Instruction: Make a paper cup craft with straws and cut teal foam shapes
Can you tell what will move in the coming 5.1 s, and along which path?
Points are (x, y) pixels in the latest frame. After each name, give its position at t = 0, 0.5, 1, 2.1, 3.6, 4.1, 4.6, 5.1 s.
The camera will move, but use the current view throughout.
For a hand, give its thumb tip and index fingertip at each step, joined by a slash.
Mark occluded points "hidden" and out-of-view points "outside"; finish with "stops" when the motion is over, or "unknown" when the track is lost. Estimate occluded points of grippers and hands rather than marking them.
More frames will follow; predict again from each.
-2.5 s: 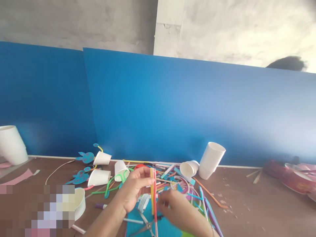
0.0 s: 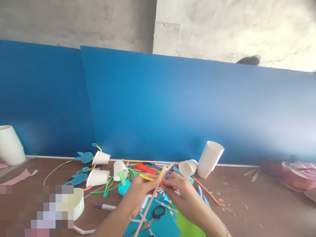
taped bundle of yellow, red and pink straws: (156, 188) (164, 198) (169, 192) (191, 173) (186, 186) (189, 188) (185, 188) (185, 198)
white paper cup with punched holes: (76, 204) (76, 204) (72, 202) (157, 193) (157, 190) stops
left hand: (162, 179)/(160, 180) (166, 194)/(165, 206) (101, 195)/(92, 209) (155, 204)/(152, 171) (156, 201)/(149, 168) (154, 201)/(150, 168) (155, 201)/(149, 167) (156, 200)/(145, 164)
right hand: (164, 185)/(159, 190) (163, 182)/(163, 196) (173, 171)/(175, 186) (208, 168)/(199, 167) (198, 186)/(188, 183) (198, 190)/(189, 186) (192, 189)/(185, 186) (168, 193)/(166, 198)

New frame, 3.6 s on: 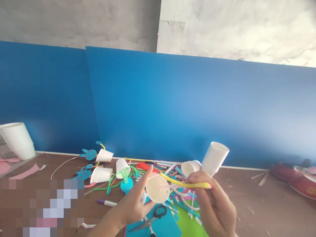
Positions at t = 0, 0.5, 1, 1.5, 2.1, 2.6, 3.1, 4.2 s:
taped bundle of yellow, red and pink straws: (188, 186) (190, 188) (186, 188) (186, 198) (183, 204) (185, 200) (180, 203) (220, 180)
white paper cup with punched holes: (157, 189) (158, 189) (158, 189) (156, 189) (156, 189) (156, 193) (156, 193) (147, 179)
left hand: (157, 201)/(151, 167) (155, 200)/(151, 167) (156, 200)/(150, 166) (157, 199)/(147, 163) (158, 201)/(149, 165) (157, 202)/(152, 166) (158, 203)/(153, 167) (149, 175)/(150, 169)
right hand: (200, 187)/(189, 183) (200, 191)/(191, 186) (194, 190)/(186, 186) (169, 192)/(167, 198) (170, 196)/(164, 199) (161, 191)/(162, 205) (161, 193)/(160, 204) (170, 173)/(167, 174)

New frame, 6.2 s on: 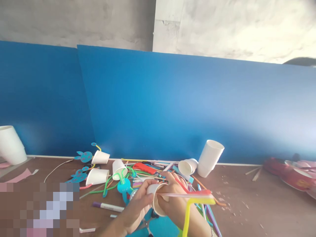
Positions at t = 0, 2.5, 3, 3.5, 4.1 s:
taped bundle of yellow, red and pink straws: (190, 197) (163, 162) (179, 177) (178, 176) (172, 182)
white paper cup with punched holes: (157, 199) (148, 177) (160, 202) (157, 190) (160, 197)
left hand: (154, 192)/(158, 183) (142, 173)/(149, 175) (152, 186)/(156, 195) (152, 193)/(157, 175) (159, 207)/(162, 182)
right hand: (162, 193)/(159, 200) (170, 185)/(169, 181) (172, 171)/(172, 174) (170, 174)/(170, 178) (162, 183)/(166, 181)

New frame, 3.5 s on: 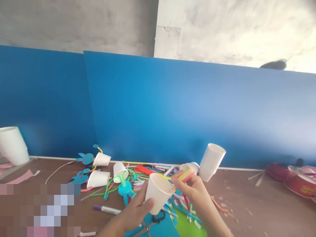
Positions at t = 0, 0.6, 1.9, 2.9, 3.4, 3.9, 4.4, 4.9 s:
taped bundle of yellow, red and pink straws: (179, 180) (174, 185) (177, 224) (173, 216) (172, 214) (171, 212) (171, 210) (167, 204)
white paper cup with punched holes: (159, 194) (161, 200) (159, 207) (158, 205) (161, 210) (160, 205) (159, 203) (160, 205)
left hand: (153, 197)/(158, 178) (161, 211)/(163, 186) (158, 221)/(164, 188) (158, 221)/(163, 187) (162, 226)/(165, 191) (159, 219)/(164, 189) (160, 217)/(165, 188) (160, 222)/(164, 189)
right hand: (171, 177)/(171, 181) (163, 187)/(167, 184) (166, 200)/(162, 211) (165, 195)/(158, 201) (169, 211)/(160, 215) (163, 194)/(159, 204) (164, 192)/(162, 197) (167, 199)/(172, 218)

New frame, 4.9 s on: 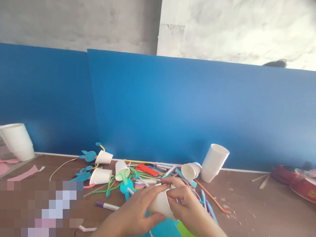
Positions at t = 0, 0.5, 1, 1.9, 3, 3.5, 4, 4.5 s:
taped bundle of yellow, red and pink straws: (169, 203) (166, 198) (166, 197) (168, 201) (168, 198) (165, 200) (160, 182) (154, 170)
white paper cup with punched holes: (161, 204) (163, 205) (164, 207) (156, 196) (157, 197) (155, 195) (151, 183) (151, 178)
left hand: (162, 221)/(166, 189) (162, 220)/(166, 188) (161, 230)/(168, 190) (161, 218)/(160, 184) (157, 217)/(160, 188) (156, 213)/(157, 188) (154, 196)/(150, 173) (153, 186)/(153, 167)
right hand: (169, 198)/(174, 218) (166, 198)/(173, 218) (172, 207)/(169, 221) (177, 207)/(163, 200) (175, 205)/(174, 209) (164, 200)/(165, 204) (169, 186)/(163, 185) (171, 192)/(174, 199)

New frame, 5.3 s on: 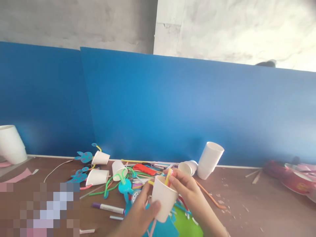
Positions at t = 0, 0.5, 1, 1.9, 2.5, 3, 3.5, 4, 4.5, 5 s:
taped bundle of yellow, red and pink straws: (167, 179) (170, 186) (169, 186) (156, 179) (161, 179) (151, 189) (148, 176) (146, 177) (145, 172) (149, 170)
white paper cup with punched holes: (163, 198) (165, 205) (165, 203) (146, 196) (162, 197) (155, 204) (149, 190) (145, 190) (146, 186) (149, 186)
left hand: (160, 199)/(162, 181) (152, 185)/(150, 194) (154, 184)/(155, 185) (143, 173)/(147, 168) (146, 183)/(149, 182) (153, 182)/(155, 180) (152, 164)/(152, 169) (151, 164)/(150, 169) (149, 160)/(149, 165) (145, 158)/(153, 163)
right hand: (169, 174)/(166, 184) (161, 197)/(162, 198) (160, 197)/(162, 191) (166, 189)/(166, 196) (157, 190)/(169, 160) (151, 215)/(163, 164) (157, 168)/(147, 174) (154, 173)/(157, 185) (154, 182)/(148, 166) (148, 182)/(142, 177)

